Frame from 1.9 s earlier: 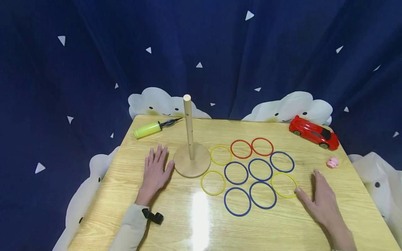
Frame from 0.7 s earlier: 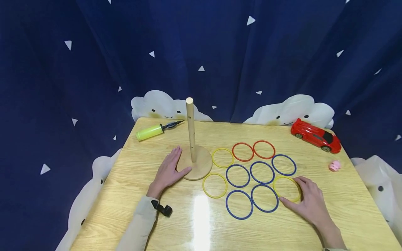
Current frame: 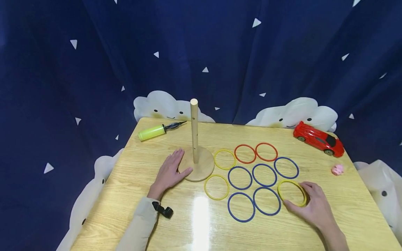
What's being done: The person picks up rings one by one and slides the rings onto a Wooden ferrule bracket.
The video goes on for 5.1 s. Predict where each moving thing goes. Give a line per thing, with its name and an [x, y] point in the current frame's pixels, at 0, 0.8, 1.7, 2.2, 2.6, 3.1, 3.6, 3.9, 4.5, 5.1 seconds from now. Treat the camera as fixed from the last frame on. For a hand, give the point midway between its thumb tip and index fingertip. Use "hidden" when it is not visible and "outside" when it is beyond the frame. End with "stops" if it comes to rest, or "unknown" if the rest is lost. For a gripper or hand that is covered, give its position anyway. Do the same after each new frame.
yellow plastic ring: [292, 194] [278, 168] [247, 128] [221, 107] [205, 103] [199, 116] [196, 131] [195, 140] [197, 152] [197, 157]
right hand: [293, 193] [280, 169] [249, 128] [223, 108] [208, 105] [202, 118] [197, 131] [197, 140] [198, 152] [199, 157]

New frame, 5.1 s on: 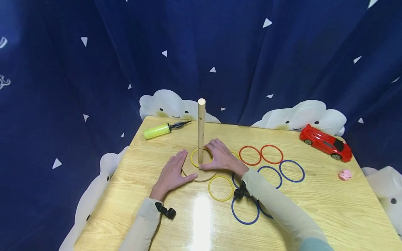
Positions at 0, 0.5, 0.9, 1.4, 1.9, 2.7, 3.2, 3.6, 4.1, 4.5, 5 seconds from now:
yellow plastic ring: [220, 188] [220, 188] [220, 188] [220, 188] [220, 188] [220, 188] [221, 189] [221, 189] [223, 183] [227, 169] [232, 144]
right hand: [204, 158] [204, 157] [209, 156] [217, 163] [225, 178] [222, 188] [223, 189] [223, 189] [225, 183] [230, 170] [235, 144]

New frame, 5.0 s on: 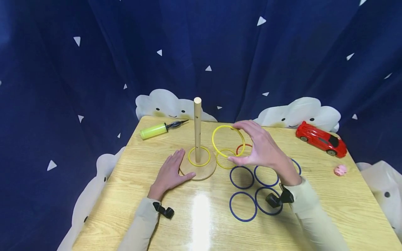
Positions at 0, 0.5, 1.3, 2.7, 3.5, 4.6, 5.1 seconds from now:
yellow plastic ring: [229, 142] [224, 118] [207, 107] [202, 157] [203, 166] stops
right hand: [232, 143] [227, 120] [211, 110] [206, 156] [205, 166] [229, 156] [230, 158]

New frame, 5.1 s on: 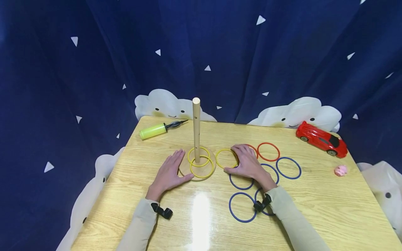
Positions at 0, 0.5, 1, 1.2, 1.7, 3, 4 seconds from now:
yellow plastic ring: [226, 158] [227, 159] [227, 159] [227, 158] [227, 155] [231, 134] [221, 99]
right hand: [229, 159] [229, 159] [229, 159] [230, 158] [230, 155] [234, 135] [225, 102]

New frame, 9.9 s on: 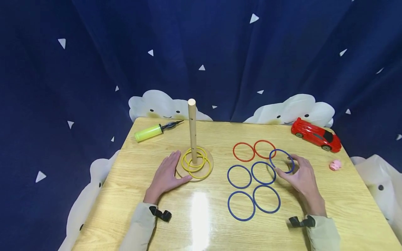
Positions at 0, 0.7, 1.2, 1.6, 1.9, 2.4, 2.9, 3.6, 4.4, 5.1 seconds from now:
blue plastic ring: [282, 161] [260, 145] [239, 124] [221, 110] [206, 106] [198, 123] [199, 147] [193, 154] stops
right hand: [284, 163] [264, 146] [243, 126] [226, 112] [212, 107] [202, 124] [202, 147] [209, 151] [270, 184] [268, 200]

